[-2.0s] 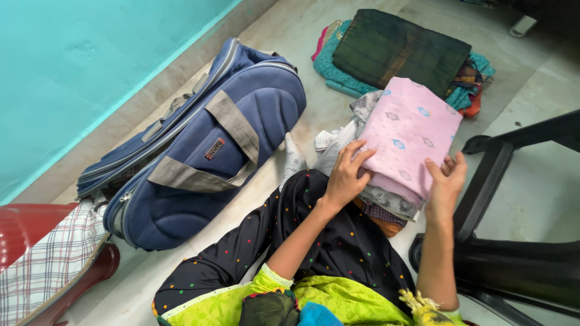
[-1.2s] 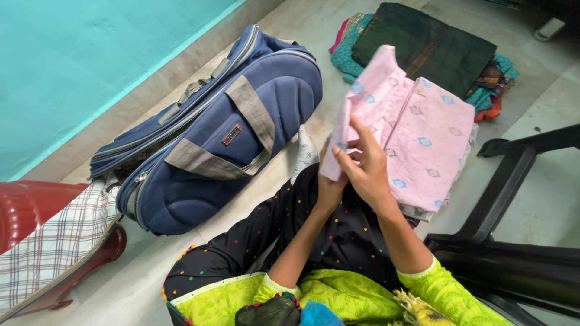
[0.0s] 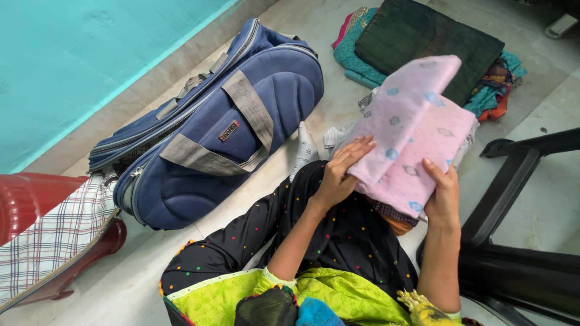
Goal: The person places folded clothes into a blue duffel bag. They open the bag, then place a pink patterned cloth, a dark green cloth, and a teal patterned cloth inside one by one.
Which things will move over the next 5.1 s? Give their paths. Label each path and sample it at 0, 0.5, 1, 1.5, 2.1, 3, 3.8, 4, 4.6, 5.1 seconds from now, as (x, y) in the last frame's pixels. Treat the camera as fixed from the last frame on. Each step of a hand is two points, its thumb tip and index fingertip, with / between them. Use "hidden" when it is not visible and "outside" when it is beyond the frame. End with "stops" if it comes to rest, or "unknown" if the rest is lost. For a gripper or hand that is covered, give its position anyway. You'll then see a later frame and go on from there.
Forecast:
pink patterned cloth: (412, 140) (323, 152) (285, 174) (279, 175) (318, 173) (282, 171) (303, 165) (313, 169) stops
left hand: (356, 167)/(369, 142) (251, 182)/(254, 169) (230, 198)/(232, 183) (227, 206)/(229, 189) (226, 209)/(229, 191) (232, 207)/(234, 188) (320, 209)/(314, 194) (345, 218)/(337, 197) (297, 192)/(286, 183) (295, 198)/(289, 179)
right hand: (428, 161)/(428, 145) (391, 168)/(384, 150) (314, 193)/(321, 167) (293, 185)/(303, 154) (400, 165)/(401, 146) (294, 182)/(294, 162) (350, 163)/(324, 157) (340, 176)/(340, 163) (338, 165)/(341, 145) (332, 176)/(347, 153)

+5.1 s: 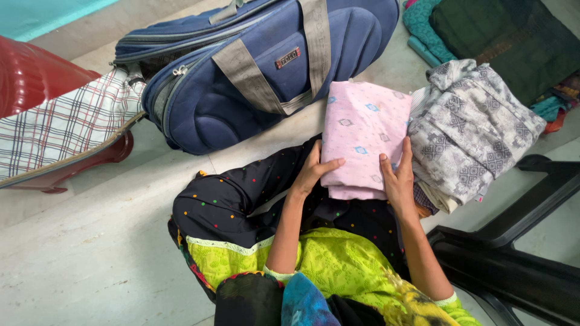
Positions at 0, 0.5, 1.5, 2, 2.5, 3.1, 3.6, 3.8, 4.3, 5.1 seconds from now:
pink patterned cloth: (365, 139) (371, 143) (348, 118) (346, 110) (322, 62) outside outside outside outside (320, 37)
left hand: (342, 163)/(335, 141) (297, 181)/(320, 134) (286, 153)/(291, 128) (271, 146)/(277, 125) (173, 42)/(223, 30) outside outside outside outside (280, 45)/(288, 60)
right hand: (383, 154)/(409, 136) (412, 152)/(400, 136) (428, 148)/(423, 116) (435, 99)/(426, 35) outside outside outside outside outside (332, 19)/(349, 15)

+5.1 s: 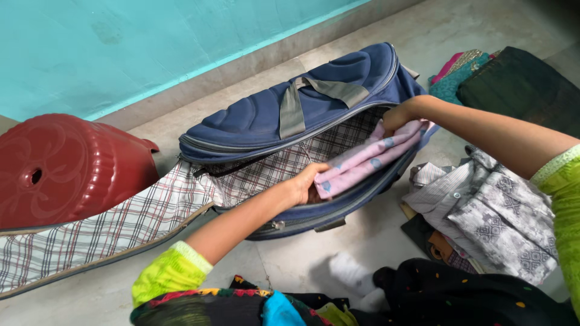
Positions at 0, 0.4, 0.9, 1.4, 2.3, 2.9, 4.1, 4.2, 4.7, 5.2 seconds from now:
pink patterned cloth: (372, 158) (350, 144) (350, 144) (357, 142) (348, 152) (342, 126) (346, 134) (346, 133) (366, 120) (373, 119)
blue duffel bag: (304, 145) (304, 145) (304, 145) (304, 145) (321, 154) (325, 147) (320, 144) (320, 143) (322, 137) (332, 143)
left hand: (332, 167)/(339, 179) (324, 164)/(321, 163) (323, 159)/(310, 148) (346, 148)/(345, 137) (334, 124)/(326, 114) (335, 51)/(348, 55) (339, 61)/(336, 66) (341, 62)/(337, 65) (341, 62)/(338, 65) (353, 75)/(336, 75)
right hand: (382, 137)/(396, 129) (377, 130)/(381, 97) (371, 122)/(362, 113) (375, 152)/(360, 135) (394, 171)/(374, 153) (405, 178)/(385, 151) (344, 135)/(375, 122) (344, 138)/(375, 118) (381, 120)/(397, 103) (374, 110)/(390, 86)

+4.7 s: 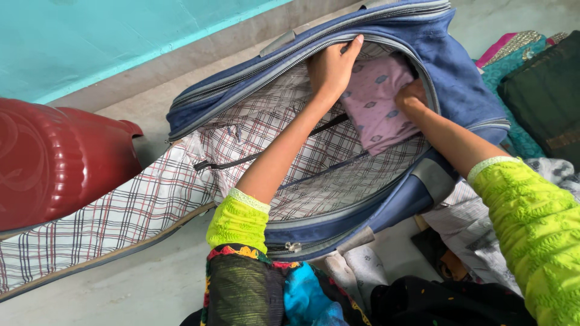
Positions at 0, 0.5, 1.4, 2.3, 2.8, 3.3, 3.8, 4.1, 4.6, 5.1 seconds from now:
pink patterned cloth: (379, 102) (390, 106) (405, 112) (405, 112) (405, 112) (405, 112) (405, 112) (405, 112) hidden hidden
dark green cloth: (546, 98) (546, 98) (546, 98) (546, 98) (546, 98) (546, 98) outside outside outside outside
blue duffel bag: (331, 136) (343, 142) (346, 149) (328, 149) (305, 163) (308, 118) stops
left hand: (361, 37)/(357, 39) (375, 55)/(352, 49) (368, 73)/(358, 65) (346, 102)/(340, 94) (316, 108)/(316, 109) (375, 145)/(375, 159) (487, 156)/(506, 140) (529, 155)/(547, 146) outside (530, 98)/(509, 111)
right hand: (396, 102)/(417, 83) (390, 92)/(413, 64) (354, 148)/(349, 126) (456, 122)/(452, 102) (425, 144)/(406, 123) (481, 91)/(475, 75) outside outside outside outside

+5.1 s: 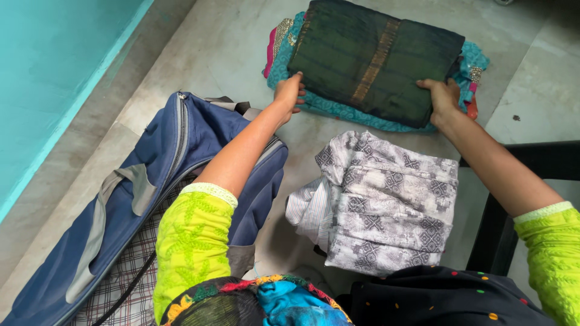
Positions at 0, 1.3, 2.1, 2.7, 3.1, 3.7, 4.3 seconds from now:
dark green cloth: (374, 62) (368, 50) (344, 65) (304, 69) (200, 164) (211, 227) (220, 222)
blue duffel bag: (154, 217) (154, 217) (154, 217) (154, 217) (148, 294) (137, 273) outside
left hand: (301, 73)/(304, 87) (315, 61)/(313, 71) (322, 61)/(323, 63) (245, 102)/(241, 85) (190, 219)/(185, 200) (180, 250)/(187, 234) (155, 263)/(171, 256)
right hand: (422, 83)/(434, 75) (391, 81)/(383, 72) (325, 122)/(331, 111) (404, 35)/(366, 35) (322, 115)/(302, 83) (246, 133)/(225, 125) (248, 113)/(250, 117)

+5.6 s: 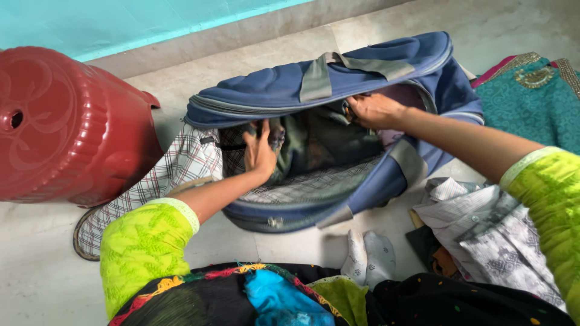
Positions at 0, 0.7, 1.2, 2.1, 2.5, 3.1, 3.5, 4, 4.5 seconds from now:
dark green cloth: (322, 140) (301, 159) (308, 157) (323, 152) (316, 158) (317, 160) (307, 161) stops
left hand: (275, 145)/(265, 119) (253, 135)/(247, 140) (280, 140)/(269, 129) (298, 160)/(284, 132) (284, 169)/(275, 133) (281, 138)/(263, 113) (255, 112)/(234, 109) (264, 110)/(275, 116) (260, 105)/(276, 109)
right hand: (360, 117)/(346, 91) (358, 173)/(337, 152) (361, 164)/(354, 137) (363, 139)/(370, 131) (352, 150)/(361, 133) (357, 147)/(363, 135) (357, 150)/(361, 145) (356, 147)/(359, 137) (360, 165)/(360, 142)

